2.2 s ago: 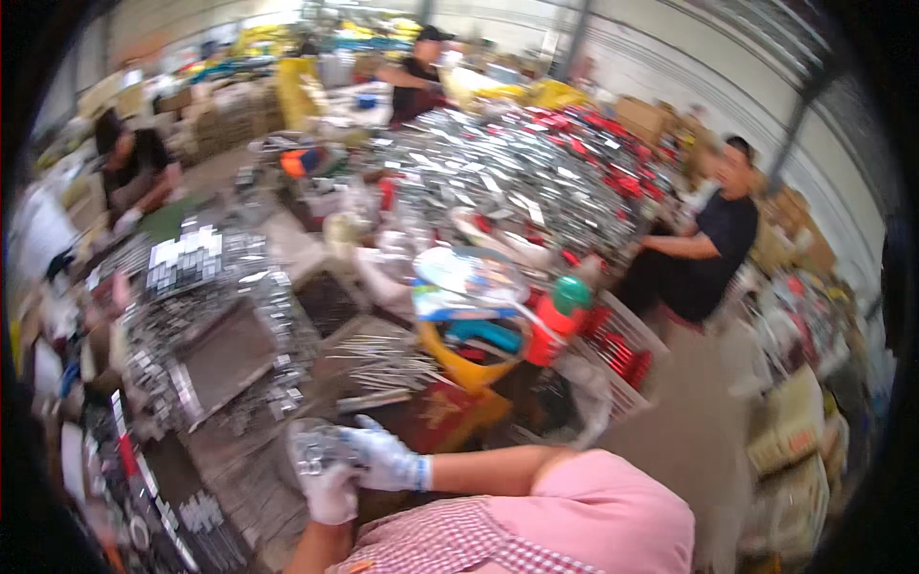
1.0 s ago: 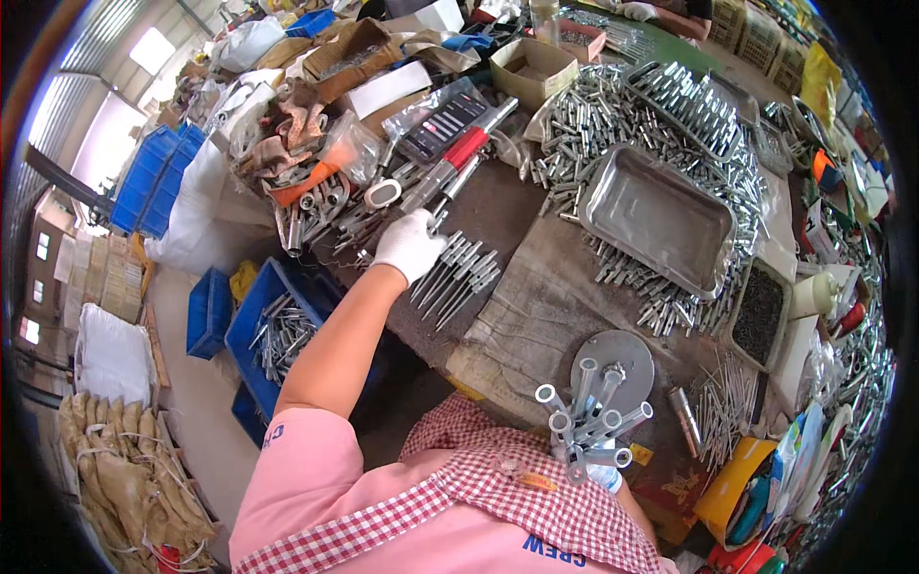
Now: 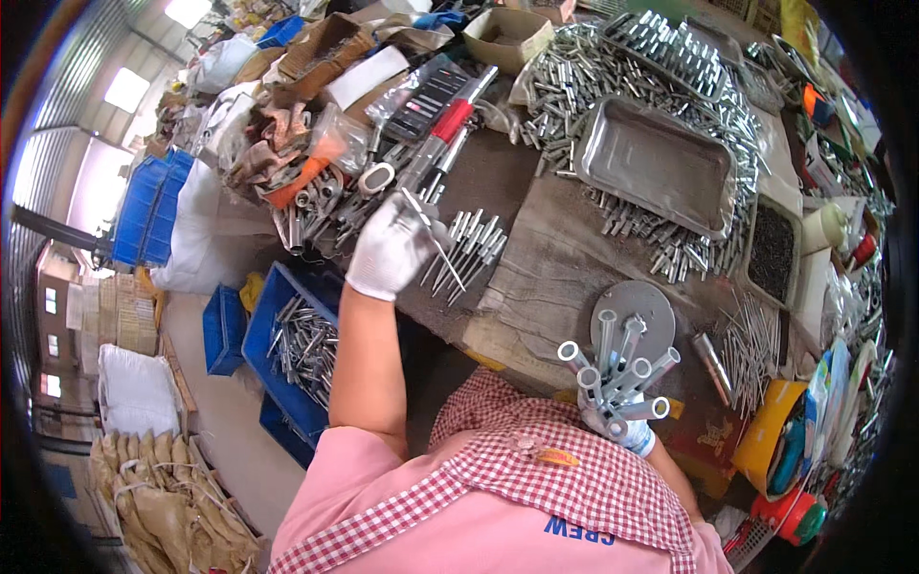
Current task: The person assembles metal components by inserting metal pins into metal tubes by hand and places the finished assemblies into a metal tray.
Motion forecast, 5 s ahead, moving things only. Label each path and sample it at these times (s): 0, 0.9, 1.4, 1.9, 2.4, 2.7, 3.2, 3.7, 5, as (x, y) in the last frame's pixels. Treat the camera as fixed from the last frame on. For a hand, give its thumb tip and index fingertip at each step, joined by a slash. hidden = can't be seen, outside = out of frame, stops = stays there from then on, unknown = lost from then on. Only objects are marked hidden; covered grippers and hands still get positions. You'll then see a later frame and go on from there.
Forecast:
bundle of metal tubes: (615, 385) (622, 391) (627, 409) (645, 413) (644, 412) (636, 413) (619, 401) (589, 416) (596, 426)
metal pin with thick head: (431, 234) (564, 317) (555, 298) (592, 343) hidden hidden hidden hidden hidden
metal pin with thick head: (444, 247) (444, 247) (444, 247) (444, 247) (444, 247) (444, 247) (444, 247) (518, 265) (583, 337)
left hand: (410, 211)/(419, 199) (572, 327)/(573, 310) (562, 326)/(535, 204) (594, 385)/(600, 306) (594, 390)/(613, 329) (445, 195)/(423, 182) (450, 232)/(440, 226) (511, 265)/(480, 165) (592, 361)/(593, 297)
right hand: (579, 410)/(585, 371) (593, 398)/(574, 367) (599, 437)/(577, 396) (600, 460)/(580, 421) (587, 453)/(568, 413) (567, 434)/(548, 389) (569, 435)/(554, 389) (574, 457)/(556, 393) (579, 452)/(560, 400)

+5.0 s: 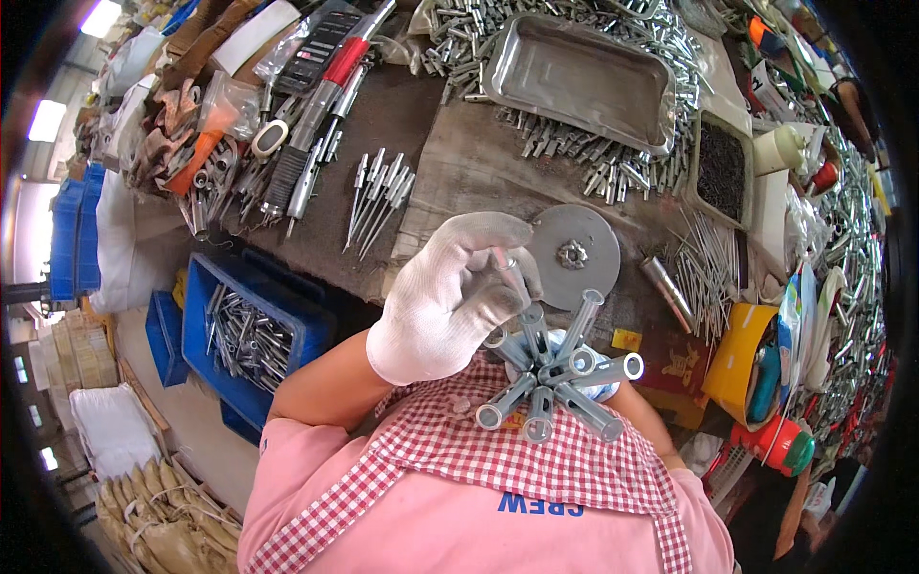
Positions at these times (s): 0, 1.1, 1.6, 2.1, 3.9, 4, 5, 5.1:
bundle of metal tubes: (550, 373) (550, 326) (565, 300) (567, 313) (545, 308) (545, 308) (555, 303) (561, 304)
metal pin with thick head: (355, 201) (355, 201) (370, 191) (511, 293) hidden hidden hidden hidden
metal pin with thick head: (363, 202) (363, 202) (363, 202) (363, 202) (356, 198) (355, 185) (505, 292) hidden
left hand: (527, 310)/(518, 232) (360, 177)/(350, 162) (346, 173)/(293, 82) (496, 305)/(478, 215) (365, 165)/(358, 154) (365, 166)/(358, 152) (520, 327)/(523, 239) (510, 324)/(518, 247)
right hand: (535, 405)/(505, 349) (525, 370)/(511, 312) (537, 351)/(519, 305) (522, 339)/(513, 311) (515, 360)/(517, 297) (514, 360)/(516, 299) (525, 353)/(525, 294) (528, 345)/(523, 300)

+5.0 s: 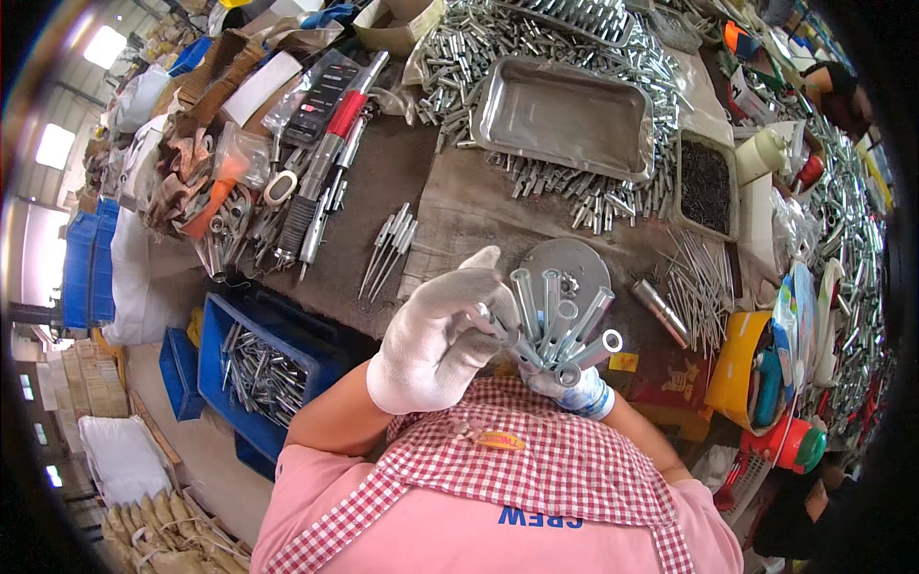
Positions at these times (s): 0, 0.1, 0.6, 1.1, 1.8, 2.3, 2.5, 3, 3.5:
bundle of metal tubes: (550, 333) (555, 333) (503, 311) (513, 303) (512, 308) (508, 311) (509, 314) (506, 314) (500, 325)
left hand: (503, 352)/(496, 276) (495, 351)/(494, 283) (474, 313)/(490, 266) (476, 311)/(471, 251) (472, 320)/(456, 252) (467, 316)/(457, 257) (472, 321)/(465, 262) (470, 323)/(468, 271) (483, 355)/(484, 293)
right hand: (524, 381)/(521, 327) (525, 373)/(519, 332) (499, 358)/(495, 331) (501, 358)/(503, 341) (497, 363)/(496, 319) (500, 374)/(492, 319) (501, 376)/(495, 319) (503, 365)/(497, 327) (501, 378)/(483, 323)

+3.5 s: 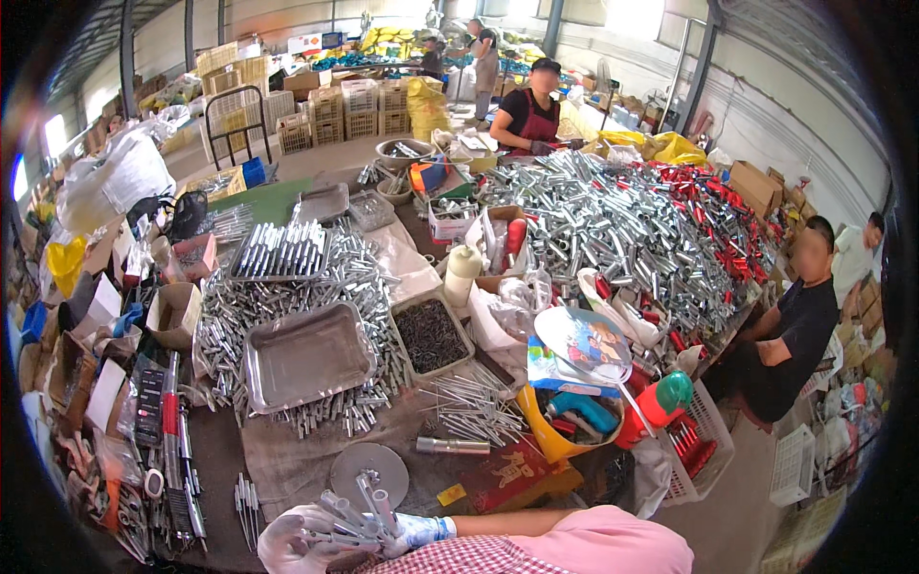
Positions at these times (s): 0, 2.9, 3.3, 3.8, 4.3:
bundle of metal tubes: (356, 524) (383, 503) (397, 503) (359, 520) (358, 519)
left hand: (331, 546)/(303, 511) (197, 499)/(172, 476) (235, 505)/(221, 500) (230, 505)/(229, 504) (227, 512)/(225, 504)
right hand: (382, 556)/(347, 529) (392, 547)/(368, 526) (401, 544)/(375, 534) (382, 555)/(353, 520) (382, 553)/(353, 522)

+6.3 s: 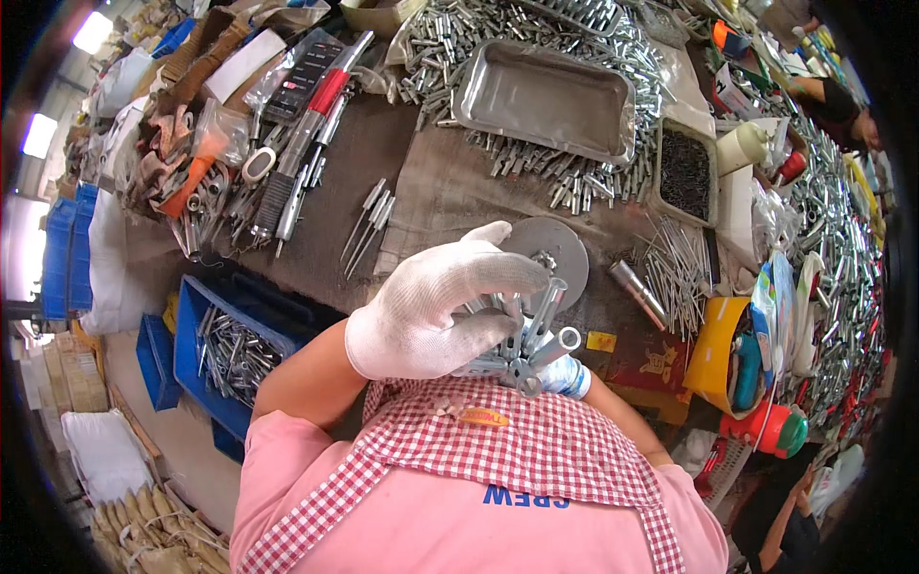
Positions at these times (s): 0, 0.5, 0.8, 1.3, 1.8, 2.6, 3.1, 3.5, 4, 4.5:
bundle of metal tubes: (523, 344) (526, 350) (526, 348) (525, 352) (525, 355) (524, 355) (527, 362) (508, 356) (497, 346) (486, 348)
metal pin with thick head: (362, 217) (362, 217) (362, 217) (362, 217) (362, 217) (362, 217) (362, 217) (362, 217) (362, 217) (368, 172)
left hand: (499, 326)/(542, 281) (505, 332)/(547, 286) (500, 333)/(541, 291) (498, 339)/(542, 302) (502, 339)/(544, 298) (498, 335)/(542, 293) (500, 339)/(543, 306) (369, 284)/(407, 160) (367, 204)/(361, 195) (360, 166)/(357, 121)
right hand: (495, 384)/(481, 316) (498, 392)/(483, 315) (498, 394)/(481, 318) (496, 394)/(477, 320) (502, 399)/(480, 322) (502, 400)/(475, 323) (501, 398)/(476, 326) (502, 393)/(482, 329) (497, 392)/(478, 326) (492, 393)/(471, 333)

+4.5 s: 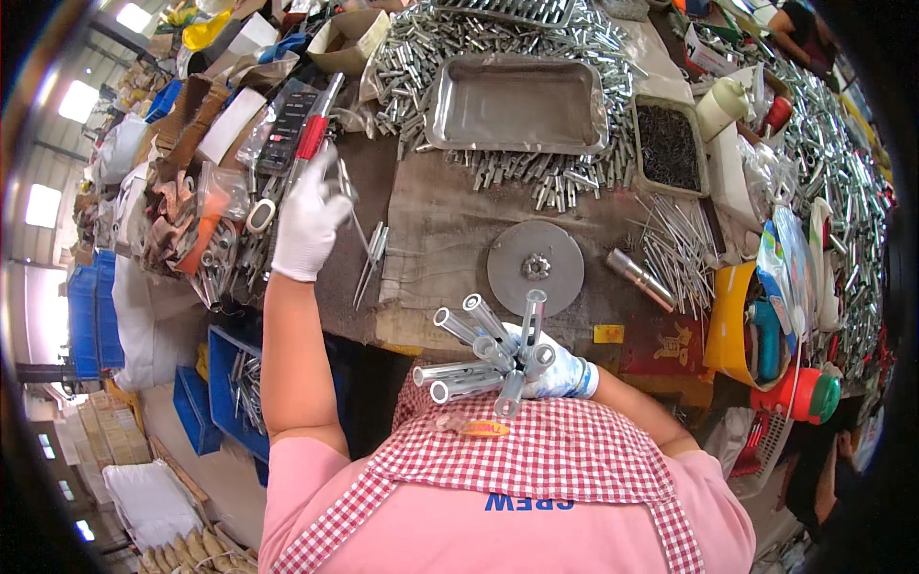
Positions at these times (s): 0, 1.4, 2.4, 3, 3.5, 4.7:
bundle of metal tubes: (491, 356) (480, 388) (510, 318) (506, 308) (506, 310) (520, 311)
metal pin with thick head: (353, 208) (510, 295) hidden hidden hidden hidden
metal pin with thick head: (368, 261) (368, 261) (368, 261) (340, 226) (441, 299) hidden
left hand: (347, 203)/(338, 161) (498, 316)/(519, 259) (378, 247)/(366, 233) (319, 204)/(316, 172) (447, 325)/(393, 216) (505, 348)/(511, 314)
right hand: (502, 399)/(476, 344) (496, 403)/(468, 358) (504, 375)/(493, 317) (506, 361)/(496, 326) stops

